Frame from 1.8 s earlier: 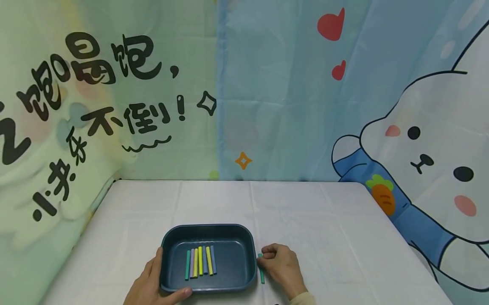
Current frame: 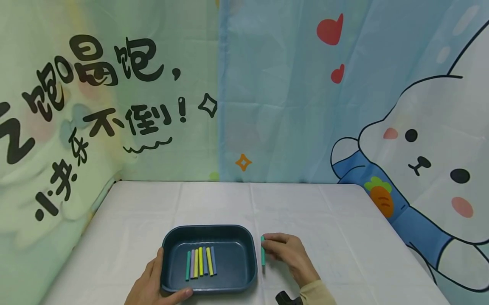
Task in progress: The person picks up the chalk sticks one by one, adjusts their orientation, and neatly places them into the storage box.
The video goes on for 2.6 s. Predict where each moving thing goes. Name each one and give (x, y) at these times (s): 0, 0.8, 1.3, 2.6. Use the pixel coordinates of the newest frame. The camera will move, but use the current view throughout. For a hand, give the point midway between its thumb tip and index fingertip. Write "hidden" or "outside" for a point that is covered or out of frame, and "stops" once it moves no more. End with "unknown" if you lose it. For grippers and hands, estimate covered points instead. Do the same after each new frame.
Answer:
green chalk stick: (263, 252) (243, 244) (230, 245) (214, 259)
right hand: (277, 233) (260, 225) (246, 227) (233, 242)

